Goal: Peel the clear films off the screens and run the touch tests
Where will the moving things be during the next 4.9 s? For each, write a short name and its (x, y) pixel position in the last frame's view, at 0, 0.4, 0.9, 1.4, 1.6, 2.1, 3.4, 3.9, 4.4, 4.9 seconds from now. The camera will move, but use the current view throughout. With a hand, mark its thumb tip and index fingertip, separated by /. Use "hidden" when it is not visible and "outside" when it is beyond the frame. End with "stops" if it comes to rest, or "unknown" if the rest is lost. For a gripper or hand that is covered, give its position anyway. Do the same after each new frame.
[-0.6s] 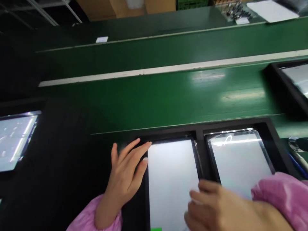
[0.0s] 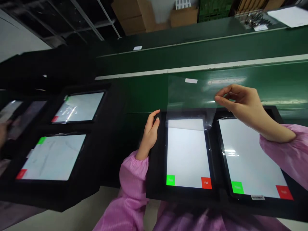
clear screen film: (192, 103) (191, 105) (187, 113) (190, 110) (191, 111) (185, 143) (188, 151) stops
left hand: (157, 116)/(158, 111) (156, 115)/(158, 110) (153, 158)/(160, 150) (152, 175)/(157, 163) (151, 174)/(157, 164) (152, 177)/(159, 167) (158, 191)/(164, 175) (171, 175)/(178, 162) (163, 125)/(155, 117) (170, 112)/(165, 113)
right hand: (212, 98)/(218, 101) (215, 106)/(221, 108) (219, 113)/(219, 116) (215, 108)/(218, 111) (214, 110)/(219, 114) (211, 145)/(215, 145) (266, 220)/(246, 189) (263, 189)/(245, 171) (239, 124)/(232, 119) (219, 119)/(222, 120)

